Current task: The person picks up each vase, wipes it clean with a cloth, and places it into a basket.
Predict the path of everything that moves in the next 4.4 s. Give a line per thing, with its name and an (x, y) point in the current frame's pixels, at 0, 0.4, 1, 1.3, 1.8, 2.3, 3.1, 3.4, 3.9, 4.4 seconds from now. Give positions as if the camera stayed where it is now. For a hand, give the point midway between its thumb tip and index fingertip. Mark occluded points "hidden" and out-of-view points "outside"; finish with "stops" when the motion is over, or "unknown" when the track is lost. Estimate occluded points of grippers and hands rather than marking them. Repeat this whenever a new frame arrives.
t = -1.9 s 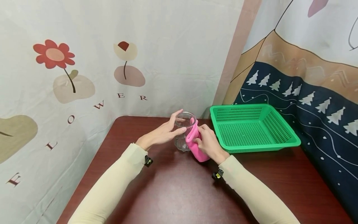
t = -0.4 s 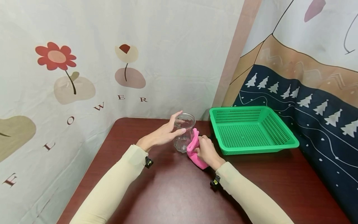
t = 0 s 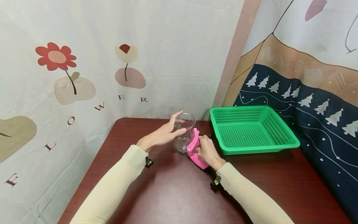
pink cloth: (195, 151) (195, 151) (195, 148) (195, 147) (194, 143) (194, 139) (196, 134) (198, 135) (203, 136) (206, 139)
right hand: (190, 146) (190, 146) (190, 143) (189, 139) (189, 134) (188, 130) (193, 126) (194, 127) (200, 128) (203, 131)

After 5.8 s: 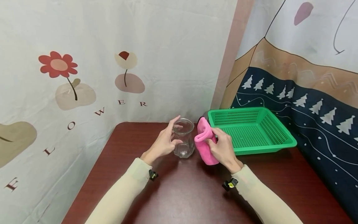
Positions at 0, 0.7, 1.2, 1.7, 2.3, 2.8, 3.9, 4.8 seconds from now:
pink cloth: (205, 142) (200, 141) (195, 140) (194, 144) (194, 152) (195, 158) (195, 158) (195, 153)
right hand: (201, 134) (196, 129) (190, 130) (188, 138) (188, 143) (190, 152) (189, 151) (188, 145)

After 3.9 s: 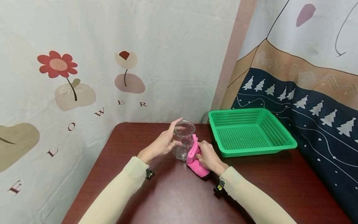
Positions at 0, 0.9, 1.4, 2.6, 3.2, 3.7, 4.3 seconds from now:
pink cloth: (195, 159) (195, 154) (195, 147) (194, 141) (194, 145) (195, 153) (196, 158)
right hand: (189, 152) (189, 146) (187, 139) (191, 134) (189, 139) (190, 146) (191, 151)

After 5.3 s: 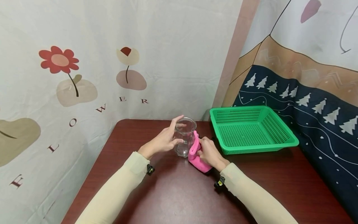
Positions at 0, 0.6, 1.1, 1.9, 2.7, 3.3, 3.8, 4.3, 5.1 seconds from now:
pink cloth: (197, 155) (197, 152) (197, 146) (197, 139) (197, 137) (196, 143) (198, 153) stops
right hand: (192, 148) (191, 143) (190, 138) (193, 130) (189, 129) (190, 135) (191, 144) (195, 151) (194, 150)

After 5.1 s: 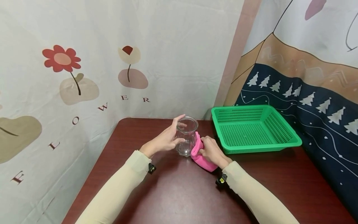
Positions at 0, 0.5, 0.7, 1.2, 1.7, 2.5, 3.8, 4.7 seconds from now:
pink cloth: (200, 154) (199, 151) (199, 149) (198, 143) (199, 139) (199, 136) (197, 135) (196, 143)
right hand: (195, 149) (194, 144) (193, 141) (192, 134) (194, 130) (194, 127) (191, 129) (189, 138)

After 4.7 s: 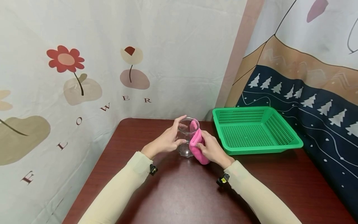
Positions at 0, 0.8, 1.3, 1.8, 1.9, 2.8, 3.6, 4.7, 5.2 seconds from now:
pink cloth: (197, 144) (199, 150) (199, 150) (199, 149) (199, 147) (200, 138) (205, 135) (209, 132) (210, 135)
right hand: (190, 139) (194, 146) (194, 146) (193, 143) (192, 142) (195, 130) (200, 128) (204, 124) (204, 126)

